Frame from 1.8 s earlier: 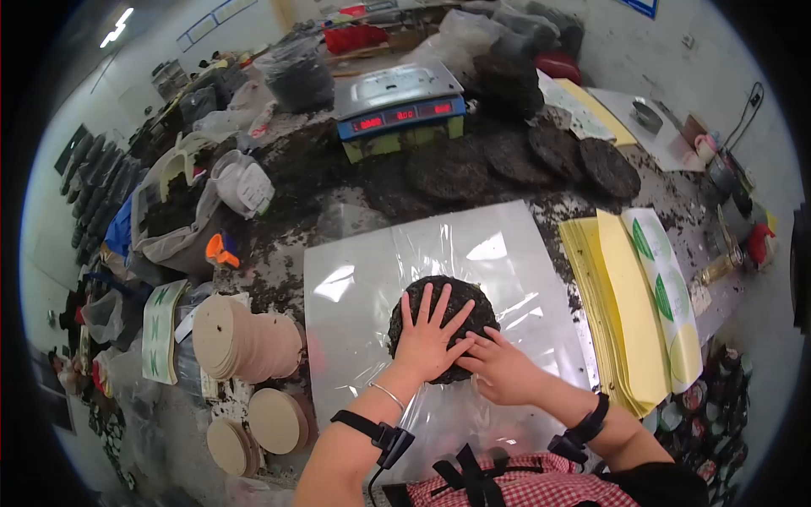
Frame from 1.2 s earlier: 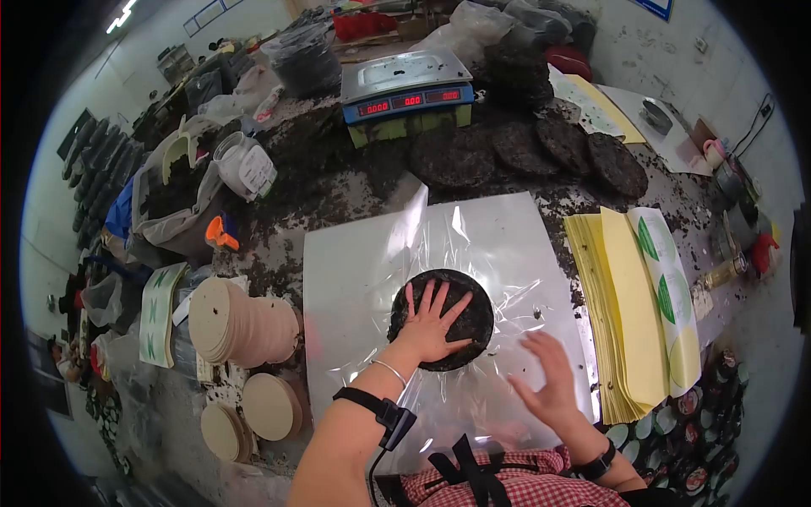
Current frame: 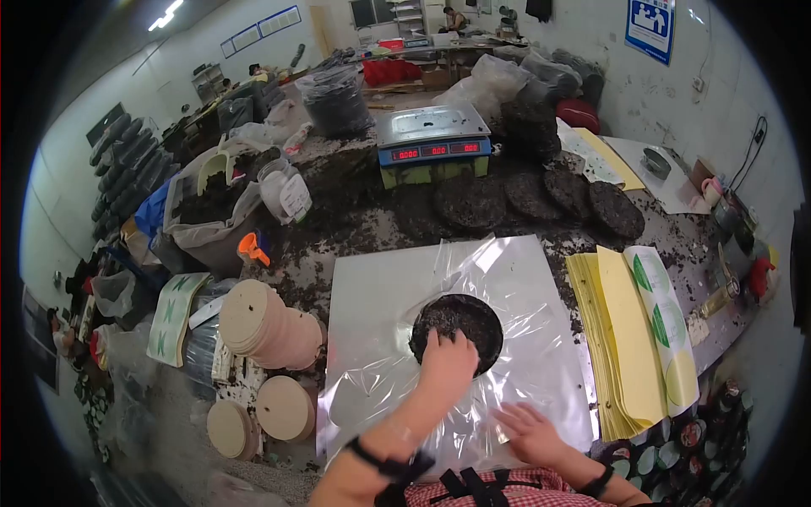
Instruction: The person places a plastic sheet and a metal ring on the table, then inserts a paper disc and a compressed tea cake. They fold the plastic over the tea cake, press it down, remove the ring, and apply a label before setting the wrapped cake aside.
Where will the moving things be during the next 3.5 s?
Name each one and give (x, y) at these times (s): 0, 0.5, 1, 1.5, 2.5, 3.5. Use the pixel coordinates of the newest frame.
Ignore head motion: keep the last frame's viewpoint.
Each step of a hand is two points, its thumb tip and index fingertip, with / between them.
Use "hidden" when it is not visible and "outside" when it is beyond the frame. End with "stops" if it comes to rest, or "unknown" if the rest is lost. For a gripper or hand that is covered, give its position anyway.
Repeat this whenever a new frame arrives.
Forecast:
clear plastic sheet: (456, 349) (458, 310) (462, 312) (463, 335) (464, 346) (465, 351)
round green and white label: (667, 324) (667, 324) (667, 324) (667, 324) (667, 324) (717, 309)
left hand: (475, 371)/(483, 347) (459, 380)/(445, 359) (472, 321)/(449, 330) (454, 324)/(439, 291) (466, 343)/(468, 313) (473, 351)/(481, 325)
right hand: (508, 434)/(497, 422) (462, 382)/(464, 365) (479, 338)/(493, 296) (465, 350)/(459, 331) (471, 365)/(468, 339) (699, 338)/(692, 335)

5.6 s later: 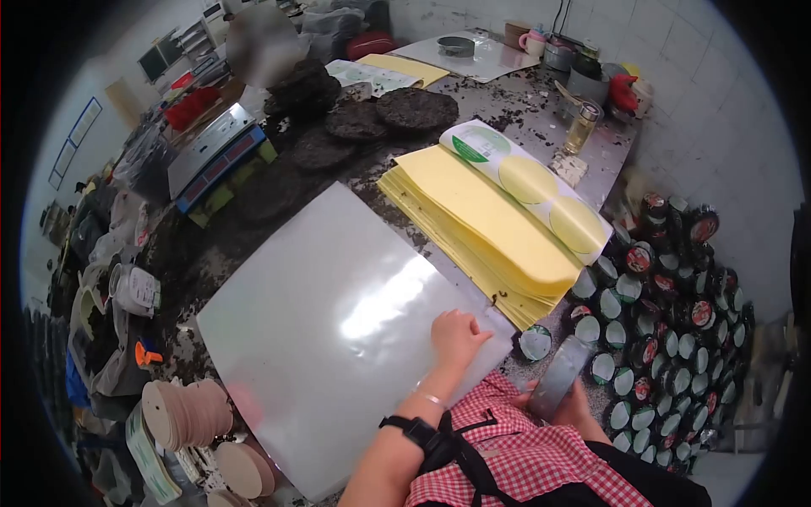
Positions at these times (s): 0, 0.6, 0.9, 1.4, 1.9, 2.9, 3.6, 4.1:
metal ring mold: (559, 378) (350, 332) (303, 333) stops
dark round tea cake: (270, 190) (270, 190) (270, 190) (270, 190) (279, 193) (283, 276) (324, 331) (321, 338)
clear plastic sheet: (355, 336) (317, 318) (331, 332) (320, 344) (328, 334) stops
beige paper disc: (239, 469) (239, 469) (239, 469) (239, 469) (229, 468) (298, 348) hidden hidden
left hand: (487, 332)/(467, 325) (220, 301)/(232, 305) (416, 335)/(421, 337) (324, 470)/(287, 458) (238, 473)/(233, 470) (307, 368)/(303, 355) (320, 363)/(283, 317) (268, 380)/(241, 382)
right hand: (548, 382)/(525, 383) (376, 380)/(370, 377) (413, 453)/(393, 446) (429, 374)/(406, 350) (257, 207)/(248, 195) (309, 313)/(276, 312) (336, 347)/(301, 316) (282, 218)/(265, 196)

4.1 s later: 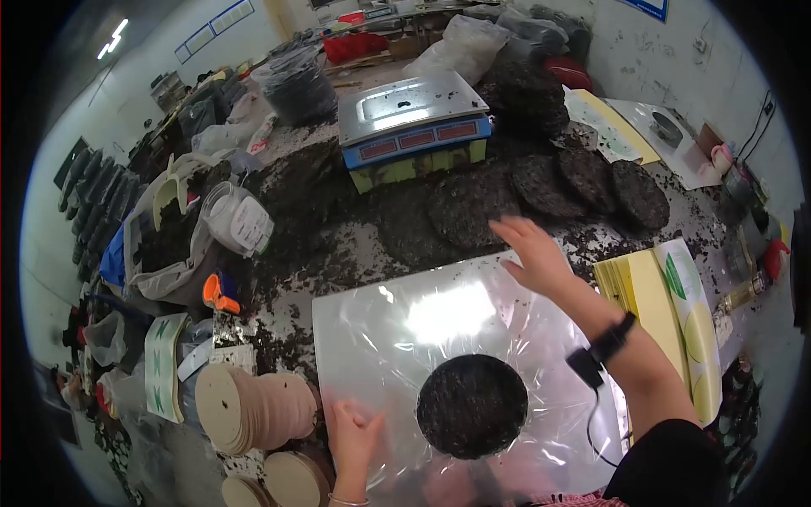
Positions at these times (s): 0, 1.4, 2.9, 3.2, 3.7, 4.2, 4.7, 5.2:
dark round tea cake: (474, 209) (470, 398) (472, 394) (476, 402) (477, 411) (480, 413) (476, 409) (480, 397)
clear plastic sheet: (469, 393) (469, 393) (447, 367) (442, 364) (452, 388) (489, 408) (477, 400) (481, 393)
left hand: (389, 425)/(346, 404) (499, 420)/(497, 376) (479, 388)/(469, 384) (482, 469)/(470, 452) (458, 432)/(418, 362) (469, 417)/(481, 393) (477, 416)/(469, 383) (478, 416)/(477, 384)
right hand: (503, 261)/(494, 223) (506, 428)/(506, 414) (497, 419)/(494, 391) (465, 412)/(456, 384) (461, 425)/(449, 393) (478, 422)/(479, 401) (493, 439)/(487, 404) (499, 445)/(486, 431)

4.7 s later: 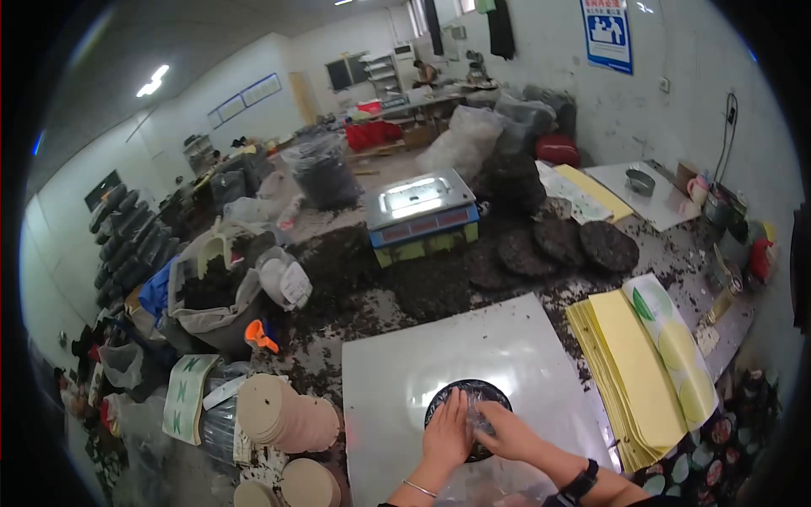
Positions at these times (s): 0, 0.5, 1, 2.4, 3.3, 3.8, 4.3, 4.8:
metal ring mold: (469, 421) (469, 421) (469, 421) (469, 421) (469, 421) (500, 444) outside outside
dark round tea cake: (469, 420) (473, 414) (464, 423) (465, 424) (465, 424) (458, 436) (732, 399) hidden
clear plastic sheet: (471, 417) (474, 415) (468, 423) (465, 424) (465, 424) (458, 436) (734, 397) hidden
round green and white label: (650, 300) (650, 300) (650, 300) (476, 429) (462, 429) (458, 436) (724, 399) hidden
left hand: (468, 422)/(460, 393) (471, 424)/(468, 397) (478, 430)/(483, 402) (480, 434)/(482, 413) (449, 475)/(437, 460) (484, 444)/(493, 413) (636, 506)/(646, 486) (591, 458)/(579, 461)
right hand: (479, 431)/(473, 404) (487, 444)/(476, 433) (509, 455)/(495, 441) (489, 461)/(487, 423) (443, 441)/(431, 413) (452, 467)/(434, 446) outside outside

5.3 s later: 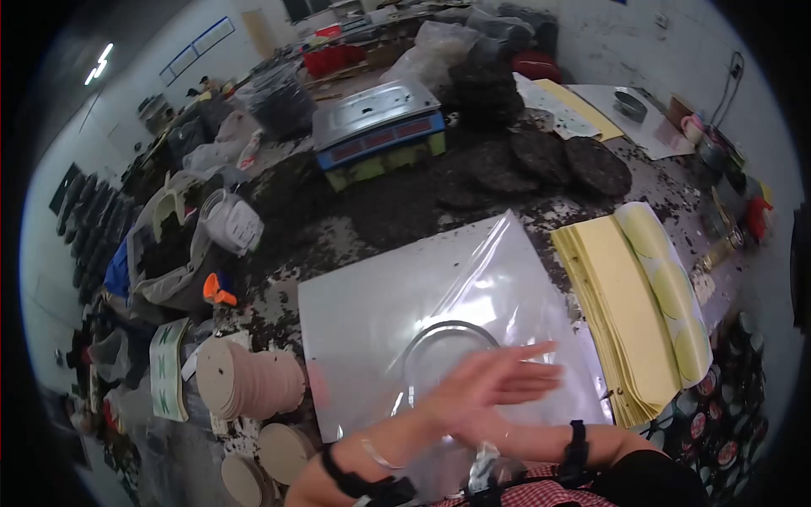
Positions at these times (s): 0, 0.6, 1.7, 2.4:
clear plastic sheet: (456, 349) (443, 373) (427, 366) (427, 366)
beige paper disc: (284, 452) (284, 452) (315, 404) (425, 364)
left hand: (514, 345)/(547, 346) (413, 494)/(382, 473) (350, 453)/(322, 429) (424, 408)/(436, 386)
right hand: (443, 422)/(429, 403) (543, 448)/(542, 420) (429, 208)/(405, 196) (427, 230)/(394, 213)

